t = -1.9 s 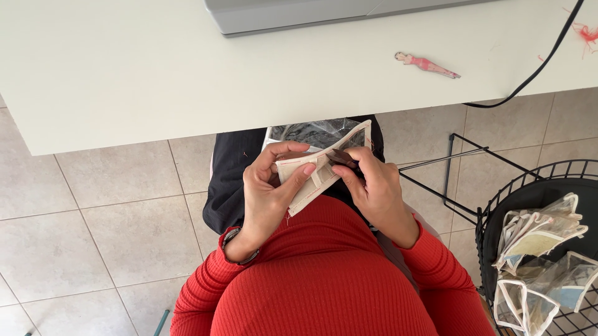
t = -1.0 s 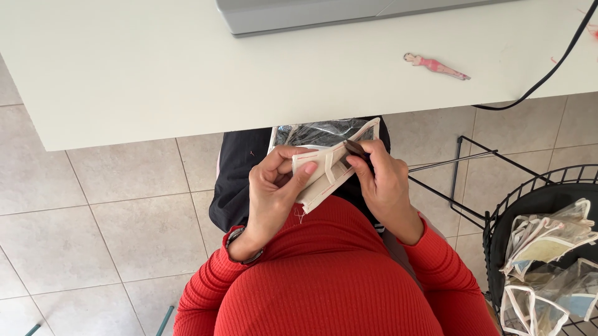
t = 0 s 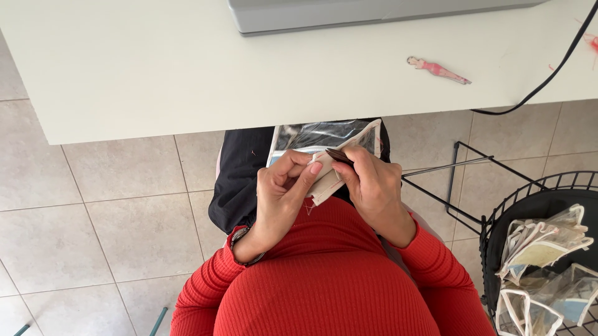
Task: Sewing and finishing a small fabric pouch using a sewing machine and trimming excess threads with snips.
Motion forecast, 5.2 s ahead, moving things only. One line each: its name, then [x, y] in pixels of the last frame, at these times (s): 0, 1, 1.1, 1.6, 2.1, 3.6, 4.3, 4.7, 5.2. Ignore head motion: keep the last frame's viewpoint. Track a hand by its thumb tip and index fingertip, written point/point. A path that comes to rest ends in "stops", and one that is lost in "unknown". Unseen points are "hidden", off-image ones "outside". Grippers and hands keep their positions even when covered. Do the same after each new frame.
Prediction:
clear pouch with cream fabric trim: [325, 161] [327, 158] [328, 157] [327, 158] [313, 153] [349, 155] [346, 157] [348, 162] [355, 152]
dark blue thread snips: [341, 157] [338, 161] [338, 161] [349, 151] [350, 171] [360, 68] stops
pink lady-shaped tweezers: [437, 70] [437, 70] [437, 70] [437, 70] [437, 70] [486, 89] [404, 153] [409, 154] [507, 73]
left hand: [317, 167]/[319, 172] [311, 165]/[315, 167] [310, 165]/[315, 167] [312, 164]/[316, 166] [317, 169]/[321, 164] [314, 137]/[319, 138] [310, 143]/[316, 141] [310, 149]/[315, 147] [302, 142]/[307, 146]
right hand: [334, 164]/[344, 159] [330, 169]/[340, 162] [329, 169]/[340, 162] [340, 157]/[350, 151] [327, 155]/[331, 157] [469, 91]/[469, 87] [387, 152]/[401, 151] [391, 151]/[405, 154] [492, 70]/[512, 68]

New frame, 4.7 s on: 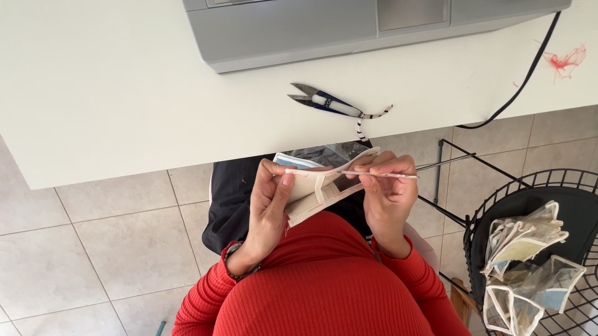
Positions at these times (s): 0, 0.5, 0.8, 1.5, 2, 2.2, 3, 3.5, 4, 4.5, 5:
clear pouch with cream fabric trim: [322, 184] [327, 176] [326, 177] [325, 177] [327, 179] [328, 177] [328, 178] [328, 180] [325, 180] [324, 181] [326, 197]
pink lady-shaped tweezers: [378, 175] [463, 99] [375, 186] [397, 166] [475, 109] [477, 127] [413, 140] [417, 145] [486, 90] [389, 168] [371, 183]
left hand: [286, 173]/[291, 171] [277, 169]/[282, 171] [269, 171]/[273, 171] [274, 172]/[278, 171] [273, 171]/[276, 175] [275, 170]/[278, 173] [270, 173]/[274, 173] [271, 173]/[273, 173] [272, 174]/[275, 177] [275, 178]/[278, 176] [330, 186]/[336, 185]
right hand: [362, 172]/[376, 174] [449, 96]/[467, 95] [351, 174]/[365, 179] [383, 159]/[395, 165] [459, 96]/[475, 92] [462, 108]/[476, 106] [400, 147]/[405, 141] [401, 144]/[407, 144] [468, 80]/[482, 75] [373, 174]/[380, 164] [355, 187]/[360, 179]

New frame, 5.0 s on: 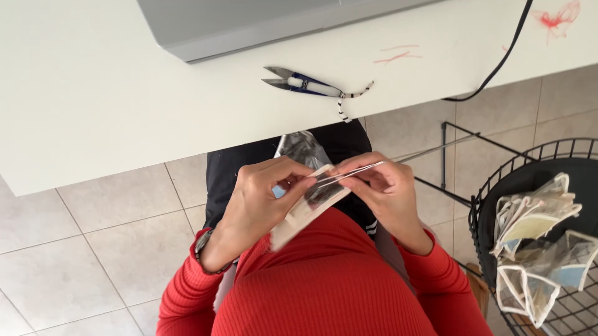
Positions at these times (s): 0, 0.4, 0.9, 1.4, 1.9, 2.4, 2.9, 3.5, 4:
pink lady-shaped tweezers: [351, 174] [359, 196] [362, 200] [479, 100] [446, 96] [456, 91] [366, 170] [363, 192] [366, 184]
left hand: [312, 180]/[316, 178] [319, 185]/[320, 179] [319, 182]/[320, 179] [314, 177]/[314, 170] [314, 172]/[314, 163] stops
right hand: [338, 179]/[342, 170] [341, 186]/[349, 187] [347, 191]/[347, 195] [464, 87]/[480, 86] [433, 85]/[442, 81] [446, 85]/[454, 78] [345, 163]/[363, 166] [338, 172]/[349, 182] [340, 166]/[354, 176]

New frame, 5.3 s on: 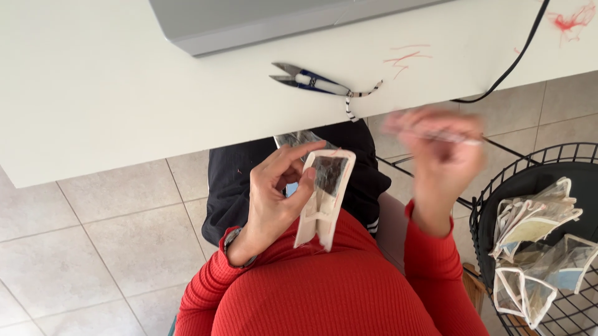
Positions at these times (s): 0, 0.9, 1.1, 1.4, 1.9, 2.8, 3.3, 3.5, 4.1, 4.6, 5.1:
pink lady-shaped tweezers: [437, 136] [399, 154] [463, 137] [392, 189] [359, 188] [359, 196] [361, 196] [359, 195] [397, 185] [375, 186] [379, 181]
left hand: [314, 168]/[322, 146] [318, 170]/[321, 163] [312, 169]/[313, 164] [313, 170]/[315, 165] [316, 174]/[321, 170] [317, 174]/[321, 176] [318, 177]/[321, 177] [319, 176]/[322, 177] [318, 177]/[319, 179] [314, 176]/[313, 174] [313, 175]/[313, 175]
right hand: [408, 122]/[428, 121] [378, 149]/[395, 150] [429, 127]/[445, 135] [357, 166]/[376, 178] [331, 174]/[346, 182] [334, 183]/[339, 192] [334, 186]/[339, 196] [333, 186]/[339, 194] [360, 169]/[370, 176] [350, 173]/[367, 179] [353, 166]/[369, 173]

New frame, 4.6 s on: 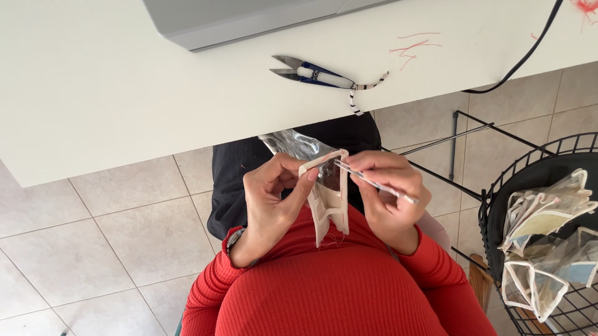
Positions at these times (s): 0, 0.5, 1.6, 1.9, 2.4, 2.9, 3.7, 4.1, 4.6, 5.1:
pink lady-shaped tweezers: [377, 184] [381, 179] [394, 180] [372, 176] [376, 177] [499, 111] [373, 163] [367, 171] [437, 138] [369, 178]
left hand: [314, 174]/[314, 172] [313, 172]/[313, 173] [318, 167]/[312, 170] [316, 169]/[318, 167] [317, 168]/[319, 170] [313, 164]/[316, 167] stops
right hand: [351, 170]/[369, 177] [354, 164]/[371, 170] [370, 173]/[380, 170] [351, 169]/[364, 169] [353, 166]/[364, 168] [475, 92]/[500, 91] [349, 160]/[361, 158] [341, 163]/[351, 167] [409, 125]/[419, 132] [340, 166]/[347, 171]

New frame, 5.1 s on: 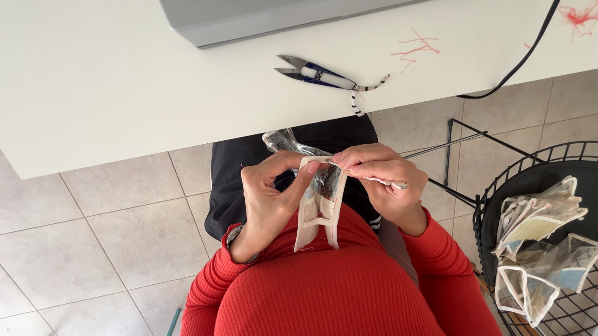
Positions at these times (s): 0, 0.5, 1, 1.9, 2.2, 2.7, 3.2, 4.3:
clear pouch with cream fabric trim: [320, 190] [319, 192] [313, 188] [293, 184] [284, 178] [285, 175] stops
dark blue thread snips: [315, 74] [315, 74] [315, 74] [343, 50] [354, 190] [358, 222] [364, 210] [340, 222]
pink lady-shaped tweezers: [372, 178] [448, 138] [289, 107] [238, 82] stops
left hand: [317, 163]/[321, 166] [315, 165]/[317, 169] [316, 219]/[325, 216] [302, 229]/[316, 214] [303, 227]/[315, 206] [305, 221]/[312, 212] [310, 214]/[306, 227] [315, 209]/[309, 219]
right hand: [343, 166]/[350, 171] [419, 120]/[424, 127] [307, 110]/[295, 98] [358, 59]/[354, 52] [364, 201]/[360, 180] [347, 234]/[360, 219] [354, 215]/[371, 203] [340, 191]/[321, 197]

